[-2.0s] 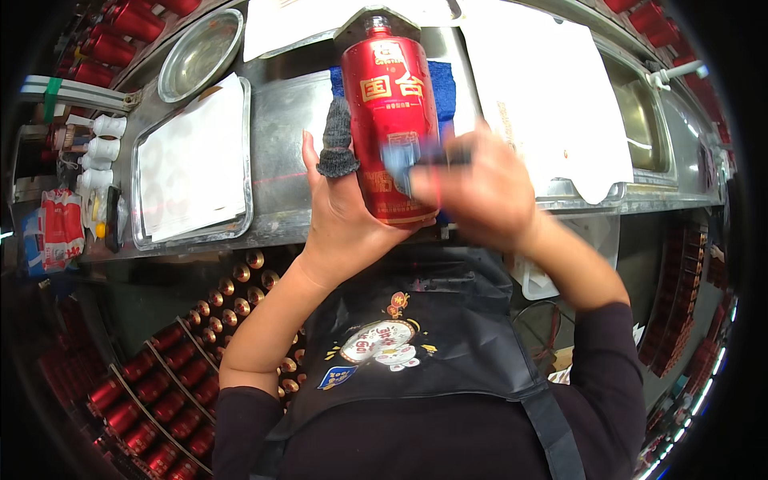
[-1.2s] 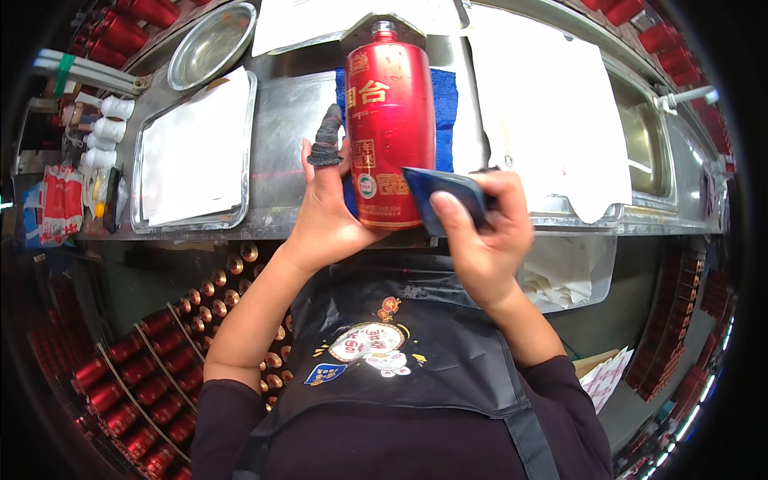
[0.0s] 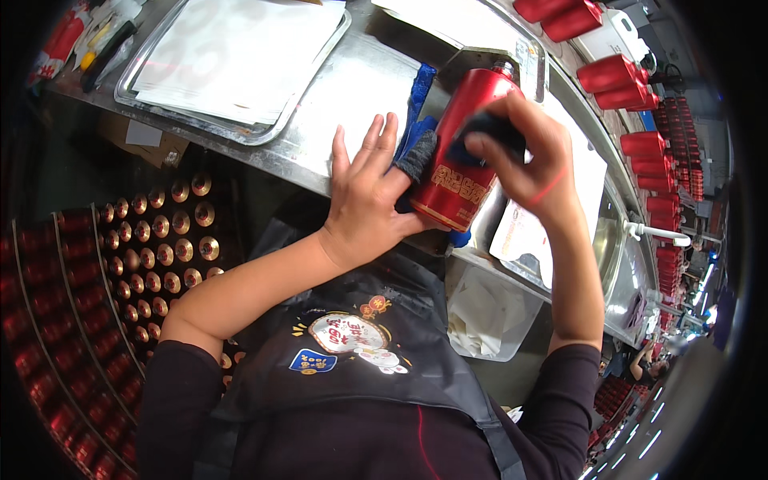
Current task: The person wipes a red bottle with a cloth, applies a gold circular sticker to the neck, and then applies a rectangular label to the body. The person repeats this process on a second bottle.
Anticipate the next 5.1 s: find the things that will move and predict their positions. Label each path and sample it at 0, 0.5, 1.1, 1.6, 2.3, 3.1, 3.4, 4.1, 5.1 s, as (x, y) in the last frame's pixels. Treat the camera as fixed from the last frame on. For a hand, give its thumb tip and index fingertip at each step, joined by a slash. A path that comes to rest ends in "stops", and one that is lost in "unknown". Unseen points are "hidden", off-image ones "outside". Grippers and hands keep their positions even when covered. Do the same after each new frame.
red bottle with gold lettering: (468, 146) (474, 152) (470, 147) (464, 145) (461, 148) (449, 138) (466, 143) (468, 143) (186, 284)
blue squeegee card: (482, 138) (464, 195) (442, 250) (524, 104) (524, 111) (486, 227) (487, 189) (523, 161) hidden
left hand: (434, 216)/(420, 163) (446, 220)/(412, 118) (448, 238)/(456, 139) (431, 237)/(425, 128) (418, 229)/(429, 130) (410, 230)/(425, 137) (431, 229)/(448, 143) (406, 68)/(397, 90) (75, 276)/(75, 216)
right hand: (471, 144)/(484, 120) (455, 133)/(452, 121) (462, 256)/(467, 255) (527, 120)/(539, 112) (523, 121)/(533, 114) (483, 225)/(495, 226) (497, 189)/(510, 186) (526, 151)/(533, 148) (390, 233)/(330, 183)

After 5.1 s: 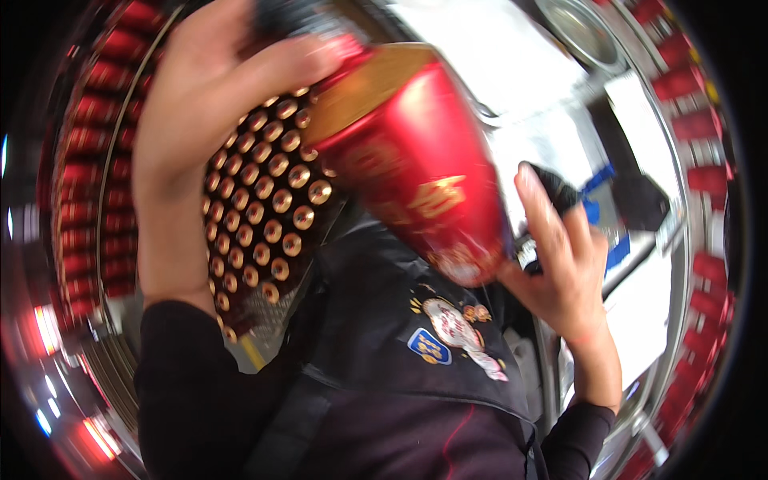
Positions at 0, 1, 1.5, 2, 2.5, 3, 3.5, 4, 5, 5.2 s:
red bottle with gold lettering: (414, 162) (259, 296) (263, 293) hidden hidden hidden hidden hidden hidden hidden
blue squeegee card: hidden hidden hidden (632, 271) (709, 198) hidden hidden hidden outside outside
plain red bottle: hidden hidden hidden (713, 136) (713, 136) (715, 187) (716, 227) (723, 211) outside outside
left hand: (312, 56)/(337, 24) (246, 298)/(248, 307) (255, 296)/(258, 302) (370, 74)/(371, 54) (637, 59)/(632, 51) unknown
right hand: (521, 263)/(524, 191) (618, 125)/(625, 98) (635, 166)/(646, 139) (661, 268)/(647, 248) unknown

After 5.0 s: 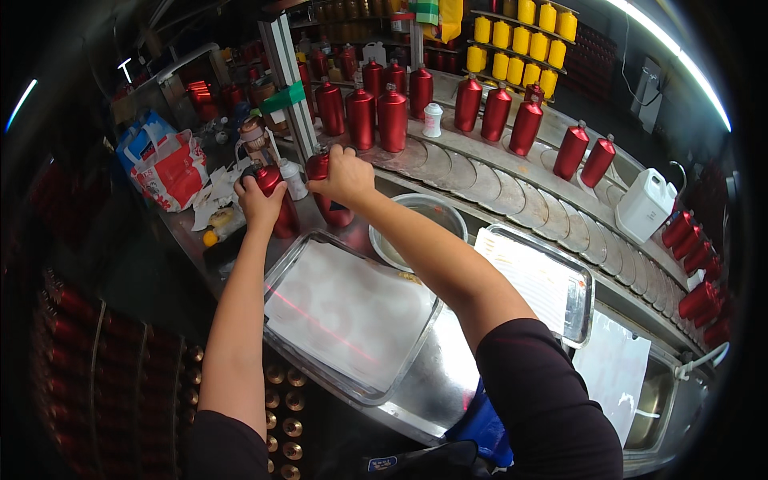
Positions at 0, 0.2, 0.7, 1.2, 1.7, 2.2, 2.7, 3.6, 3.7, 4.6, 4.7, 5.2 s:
blue squeegee card: (337, 206) (336, 208) (520, 229) (564, 271) (584, 269) (603, 266) (621, 264) (551, 397) (545, 397) (501, 418) hidden hidden
plain red bottle: (361, 119) (361, 119) (361, 119) (434, 139) (439, 148) (245, 223) (230, 247) stops
plain red bottle: (391, 119) (391, 119) (391, 119) (391, 119) (391, 119) (524, 174) (580, 237) (468, 448) (476, 433) (472, 359) (470, 364) (469, 373)
left hand: (283, 184)/(253, 178) (282, 184)/(253, 179) (404, 104)/(386, 100) (444, 108)/(429, 107) (413, 102)/(411, 104) (214, 184)/(211, 179) (210, 212)/(210, 212) (483, 345)/(534, 382) (477, 345)/(523, 369) (484, 369)/(442, 321) (481, 382)/(443, 330) (369, 360)/(374, 338)
right hand: (314, 189)/(338, 157) (308, 196)/(341, 157) (492, 193)/(499, 164) (548, 232)/(554, 206) (512, 162)/(537, 137) (530, 153)/(554, 149) (634, 203)/(610, 218) (569, 329)/(528, 339) (559, 327)/(515, 337) (483, 379)/(495, 339) (464, 389)/(487, 344) (494, 400)/(513, 359)

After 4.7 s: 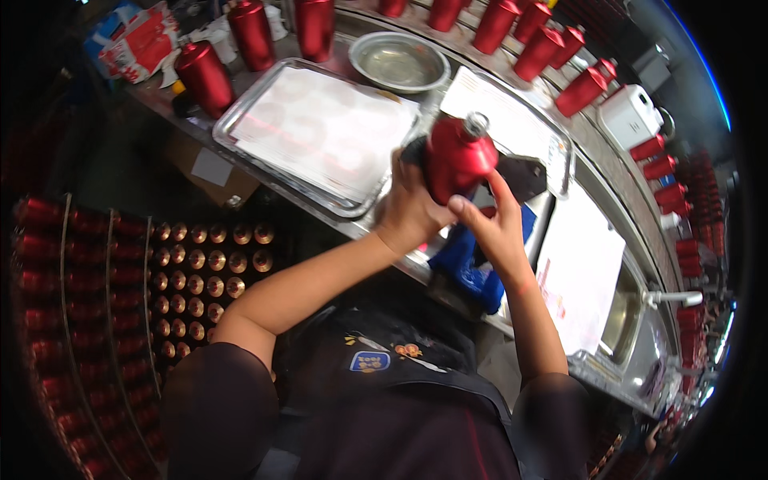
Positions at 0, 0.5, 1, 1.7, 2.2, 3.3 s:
plain red bottle: (458, 158) (457, 174) stops
white translucent cover sheet: (322, 130) (322, 130) (320, 132) (341, 110) (345, 34) (548, 414)
left hand: (464, 207)/(424, 142) (343, 173)/(350, 148) (352, 200)/(371, 163) (340, 108)/(334, 101) outside (271, 50)/(261, 54)
right hand: (450, 199)/(471, 161) (481, 224)/(498, 186) (503, 242)/(516, 209) (506, 245)/(516, 216) (529, 231)/(541, 203) (545, 426)/(537, 427)

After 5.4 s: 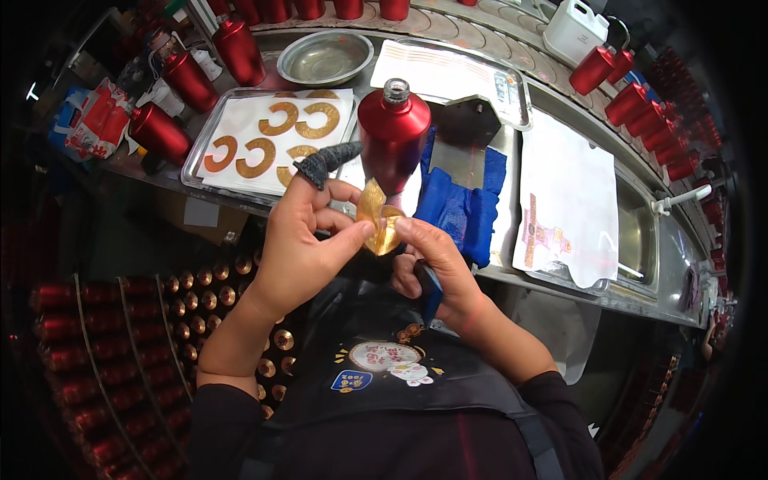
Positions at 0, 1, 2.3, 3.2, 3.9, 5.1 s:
blue squeegee card: (430, 292) (450, 184) hidden hidden hidden hidden
gold ring-shaped sticker: (378, 220) (414, 135) (412, 129) (404, 124) (385, 129) (379, 150)
left hand: (364, 226)/(344, 161) (385, 137)/(366, 105) (390, 140)/(371, 107) (416, 177)/(400, 148) (412, 160)/(378, 100) (380, 144)/(378, 111)
right hand: (404, 218)/(379, 227) (426, 128)/(433, 109) (424, 126)/(433, 106) (424, 122)/(428, 103) (409, 117)/(410, 95) (406, 139)/(412, 118)

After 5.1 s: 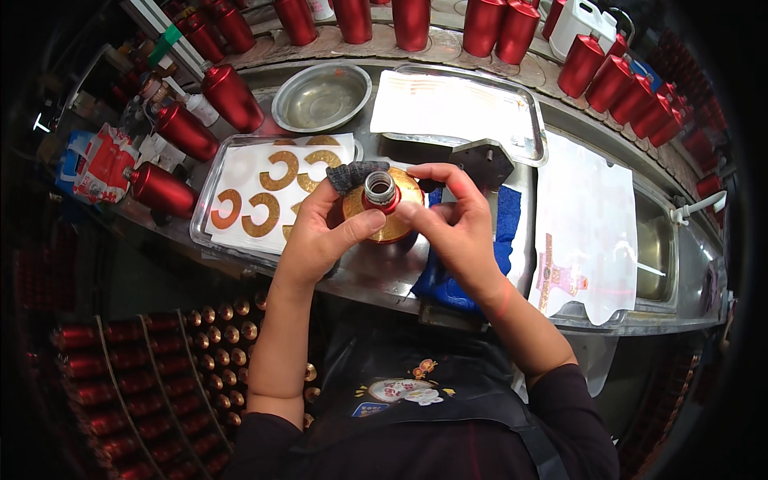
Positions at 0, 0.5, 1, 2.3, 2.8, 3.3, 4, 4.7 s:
blue squeegee card: hidden hidden (451, 243) (414, 221) (407, 229) (387, 248) (414, 224) (421, 221)
plain red bottle: (383, 210) (382, 208) (382, 210) (388, 213) (398, 211) (402, 204) (406, 204) (402, 200)
gold ring-shaped sticker: (383, 209) (382, 208) (382, 210) (389, 210) (400, 207) (405, 201) (409, 201) (405, 195)
left hand: (379, 217)/(377, 172) (388, 218)/(378, 170) (388, 217)/(378, 171) (399, 248)/(383, 177) (421, 238)/(385, 179) (435, 229)/(376, 184) (428, 246)/(395, 174) (424, 240)/(377, 168)
right hand: (409, 203)/(415, 175) (404, 205)/(409, 177) (425, 181)/(420, 173) (433, 242)/(423, 233) (419, 255)/(401, 250) (420, 252)/(401, 244) (424, 232)/(420, 220) (426, 233)/(421, 218)

